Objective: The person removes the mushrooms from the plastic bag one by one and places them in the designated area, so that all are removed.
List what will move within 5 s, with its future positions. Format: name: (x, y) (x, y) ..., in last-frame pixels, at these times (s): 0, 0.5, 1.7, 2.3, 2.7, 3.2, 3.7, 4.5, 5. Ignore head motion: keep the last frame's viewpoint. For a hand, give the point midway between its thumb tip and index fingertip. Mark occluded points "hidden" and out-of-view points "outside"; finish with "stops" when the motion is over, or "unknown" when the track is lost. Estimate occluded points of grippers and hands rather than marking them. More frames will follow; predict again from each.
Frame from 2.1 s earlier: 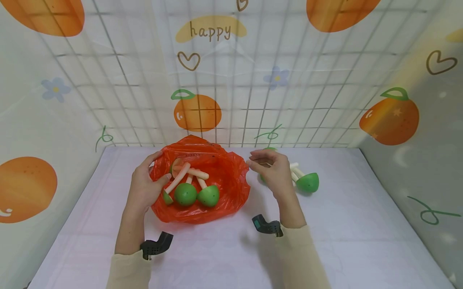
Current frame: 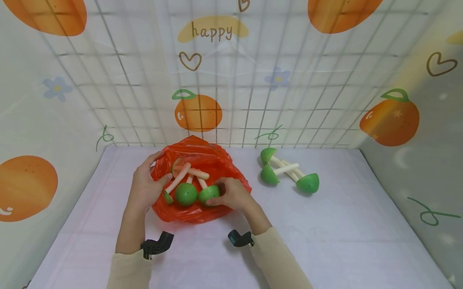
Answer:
green-capped toy mushroom: (208, 192) (210, 190) (218, 181) (223, 177) (227, 174) (233, 168) (241, 163) (280, 149) (290, 147)
right hand: (224, 192) (226, 188) (234, 177) (240, 173) (244, 170) (250, 165) (262, 161) (299, 147) (308, 146)

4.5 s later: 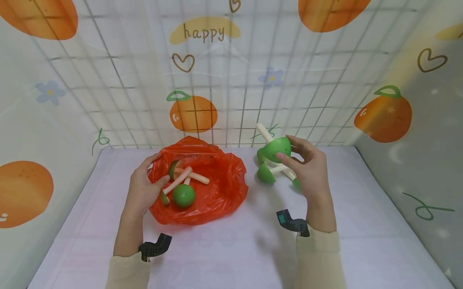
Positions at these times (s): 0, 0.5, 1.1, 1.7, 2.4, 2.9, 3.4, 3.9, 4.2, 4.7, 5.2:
green-capped toy mushroom: (275, 148) (285, 146) (303, 149) (320, 158) (326, 169) (324, 173) (325, 176) stops
right hand: (293, 145) (302, 144) (320, 146) (336, 154) (341, 166) (338, 170) (340, 168) (343, 164) (346, 164) (335, 156) (316, 152)

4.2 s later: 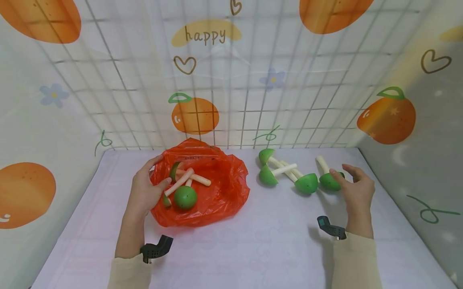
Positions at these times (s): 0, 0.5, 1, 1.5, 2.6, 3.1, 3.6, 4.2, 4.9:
right hand: (348, 166) (337, 158) (318, 153) (293, 157) (244, 169) (222, 173) (209, 171) (203, 169) (203, 171)

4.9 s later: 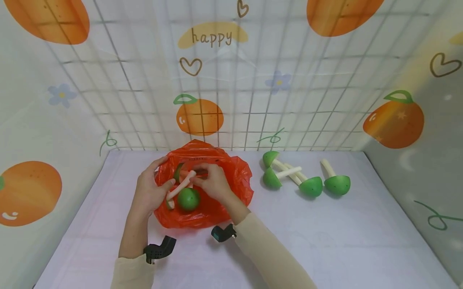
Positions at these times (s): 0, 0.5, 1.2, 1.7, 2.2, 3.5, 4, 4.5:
green-capped toy mushroom: (178, 189) (178, 191) (179, 186) (184, 183) (191, 179) (228, 176) (248, 178) (267, 178)
right hand: (207, 172) (208, 177) (210, 171) (219, 169) (228, 167) (275, 160) (293, 162) (311, 162)

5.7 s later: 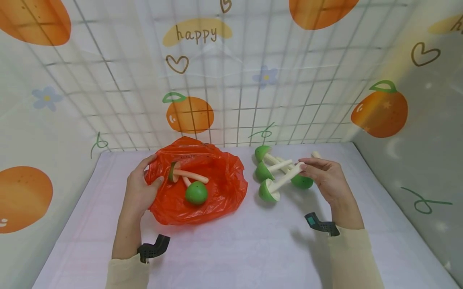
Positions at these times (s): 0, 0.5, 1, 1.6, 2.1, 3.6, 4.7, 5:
right hand: (310, 164) (310, 162) (312, 158) (316, 156) (318, 155) (266, 161) (217, 182) (215, 184)

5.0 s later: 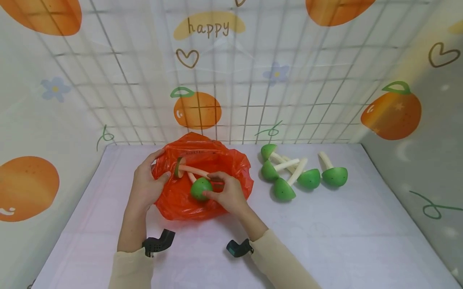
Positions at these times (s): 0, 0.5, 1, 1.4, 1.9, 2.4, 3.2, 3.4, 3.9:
green-capped toy mushroom: (201, 188) (200, 188) (201, 188) (200, 187) (200, 186) (205, 182) (224, 172) (233, 166) (254, 154)
right hand: (221, 182) (219, 184) (221, 184) (221, 183) (221, 181) (227, 177) (248, 167) (257, 164) (278, 153)

